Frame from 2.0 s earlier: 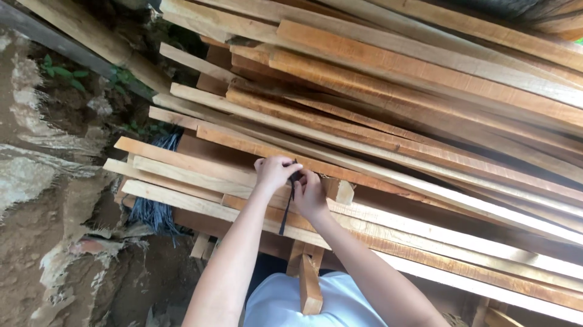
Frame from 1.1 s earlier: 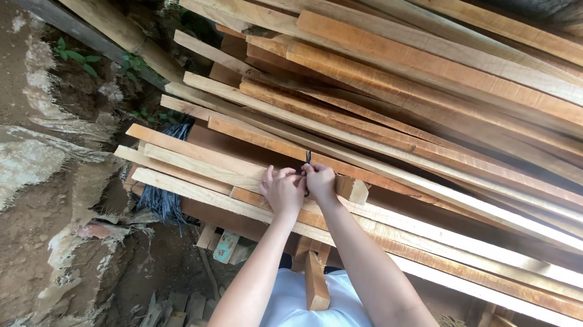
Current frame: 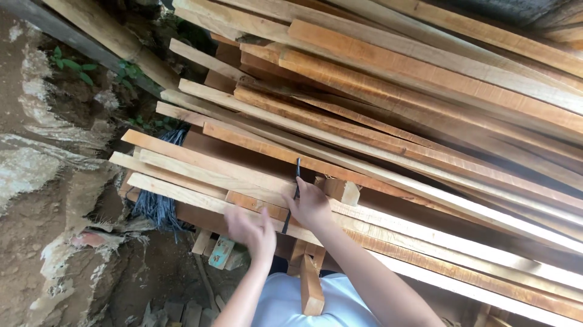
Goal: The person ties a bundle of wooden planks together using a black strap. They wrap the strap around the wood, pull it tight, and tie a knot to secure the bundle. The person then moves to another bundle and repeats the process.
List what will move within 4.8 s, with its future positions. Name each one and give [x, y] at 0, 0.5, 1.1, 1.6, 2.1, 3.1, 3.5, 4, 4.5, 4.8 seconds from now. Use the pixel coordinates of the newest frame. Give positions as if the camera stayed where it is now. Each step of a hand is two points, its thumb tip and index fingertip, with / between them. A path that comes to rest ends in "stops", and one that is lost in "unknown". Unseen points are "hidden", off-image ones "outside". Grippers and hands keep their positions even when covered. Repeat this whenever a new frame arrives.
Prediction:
black tying strap: hidden hidden hidden hidden hidden [149, 210] [171, 191] [328, 204] [389, 226] [390, 223]
left hand: [268, 207]/[240, 203] [259, 201]/[263, 212] [255, 198]/[262, 212] [229, 216]/[228, 215] [152, 210]/[151, 206] [151, 232]/[154, 232] [157, 204]/[157, 199] [324, 215]/[321, 206] [405, 280]/[411, 236] [401, 280]/[418, 240]
right hand: [285, 198]/[300, 179] [266, 189]/[294, 190] [281, 194]/[282, 176] [227, 216]/[230, 208] [170, 220]/[174, 205] [138, 186]/[137, 193] [187, 184]/[187, 188] [367, 222]/[356, 226] [446, 259]/[442, 257] [436, 260]/[436, 257]

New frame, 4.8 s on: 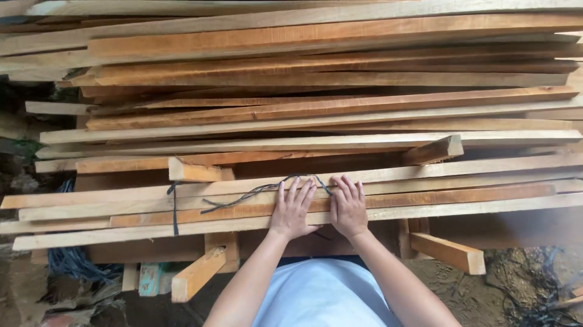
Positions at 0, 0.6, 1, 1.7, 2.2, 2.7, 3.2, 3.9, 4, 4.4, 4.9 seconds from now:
black tying strap: [284, 181] [300, 170] [321, 172] [328, 161] [303, 182] [349, 188] [367, 234] [393, 223] [388, 228] [373, 231] [345, 218]
left hand: [319, 228]/[315, 186] [317, 228]/[317, 186] [318, 227]/[319, 185] [320, 225]/[319, 183] [317, 186]/[322, 185] [349, 236]/[342, 240] [365, 175]/[350, 170] [389, 176]/[363, 183] [392, 175]/[367, 184] [368, 164]/[363, 165] [351, 219]/[349, 216]
right hand: [332, 197]/[331, 194] [336, 169]/[333, 174] [326, 171]/[337, 176] [332, 161]/[332, 165] [330, 223]/[329, 224] [345, 180]/[336, 188] [392, 205]/[373, 213] [399, 203]/[385, 201] [401, 204]/[386, 201] [381, 209]/[368, 231] [339, 230]/[347, 236]

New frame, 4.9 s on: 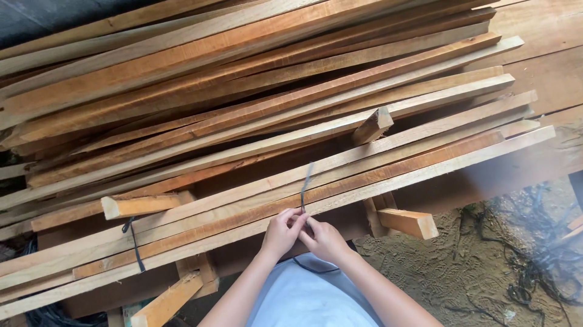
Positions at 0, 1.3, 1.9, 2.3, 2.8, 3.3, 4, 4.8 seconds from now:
black tying strap: [302, 218] [293, 247] [300, 241] [302, 240] [310, 237] [302, 234] [311, 234] [316, 236]
left hand: [307, 217]/[307, 214] [293, 184]/[289, 179] [311, 175]/[306, 182] [311, 176]/[310, 177] [303, 175]/[305, 174] [297, 175]/[302, 175] [291, 178]/[298, 176] [327, 163]/[308, 176]
right hand: [296, 232]/[306, 235] [324, 208]/[319, 214] [328, 211]/[325, 214] [324, 221]/[323, 221] [330, 226]/[335, 222] [328, 224]/[327, 223] [327, 224]/[329, 224] [327, 212]/[321, 220]

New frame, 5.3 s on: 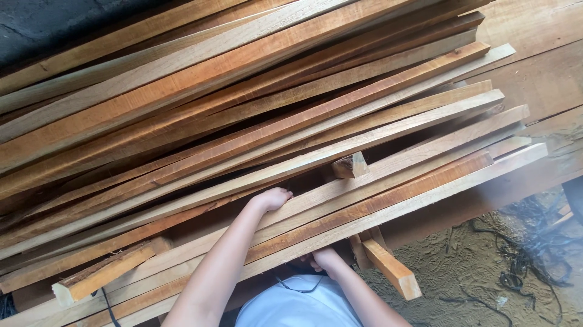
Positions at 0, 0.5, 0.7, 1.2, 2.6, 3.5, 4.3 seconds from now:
black tying strap: [296, 267] [298, 258] [296, 266] [316, 255] [300, 200] [301, 188] [320, 194]
left hand: [290, 193]/[289, 198] [295, 192]/[300, 197] [290, 196]/[296, 200] [273, 188]/[285, 194] [284, 180]/[293, 184] [291, 200]/[279, 177] [299, 192]/[303, 193]
right hand: [308, 244]/[304, 257] [317, 248]/[319, 259] [314, 251]/[303, 250] [314, 257]/[318, 264] [310, 219]/[302, 216] [301, 192]/[299, 190] [316, 176]/[309, 172]

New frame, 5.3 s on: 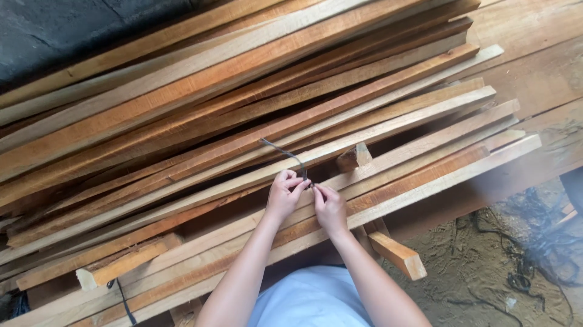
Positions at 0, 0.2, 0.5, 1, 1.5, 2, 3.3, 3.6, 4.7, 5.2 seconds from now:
left hand: [308, 182]/[309, 181] [312, 181]/[313, 179] [297, 169]/[295, 169] [310, 182]/[310, 183] [308, 185]/[309, 183] [307, 179]/[307, 178] [306, 177]/[305, 178] [304, 177]/[304, 179] [303, 176]/[304, 179] [305, 170]/[308, 176]
right hand: [315, 189]/[310, 186] [311, 186]/[304, 187] [309, 181]/[304, 183] [315, 175]/[310, 182] [313, 191]/[305, 182] [312, 193]/[308, 189] [306, 188]/[305, 179] [305, 189]/[304, 183] [309, 189]/[305, 177] [304, 184]/[302, 184]

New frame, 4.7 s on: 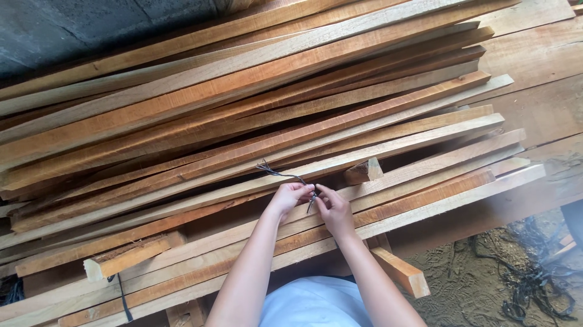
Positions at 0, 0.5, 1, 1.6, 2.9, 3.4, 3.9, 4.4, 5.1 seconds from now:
left hand: [312, 186]/[313, 189] [314, 181]/[316, 187] [321, 178]/[323, 186] [312, 184]/[319, 193] [318, 201]/[321, 199] [322, 200]/[324, 197] [317, 194]/[320, 194] [323, 188]/[325, 190] [306, 189]/[307, 189]
right hand: [318, 199]/[315, 187] [314, 194]/[312, 194] [325, 211]/[320, 212] [320, 190]/[317, 193] [321, 182]/[314, 185] [323, 182]/[317, 185] [317, 198]/[320, 196] [323, 194]/[319, 201] [318, 187]/[317, 190]

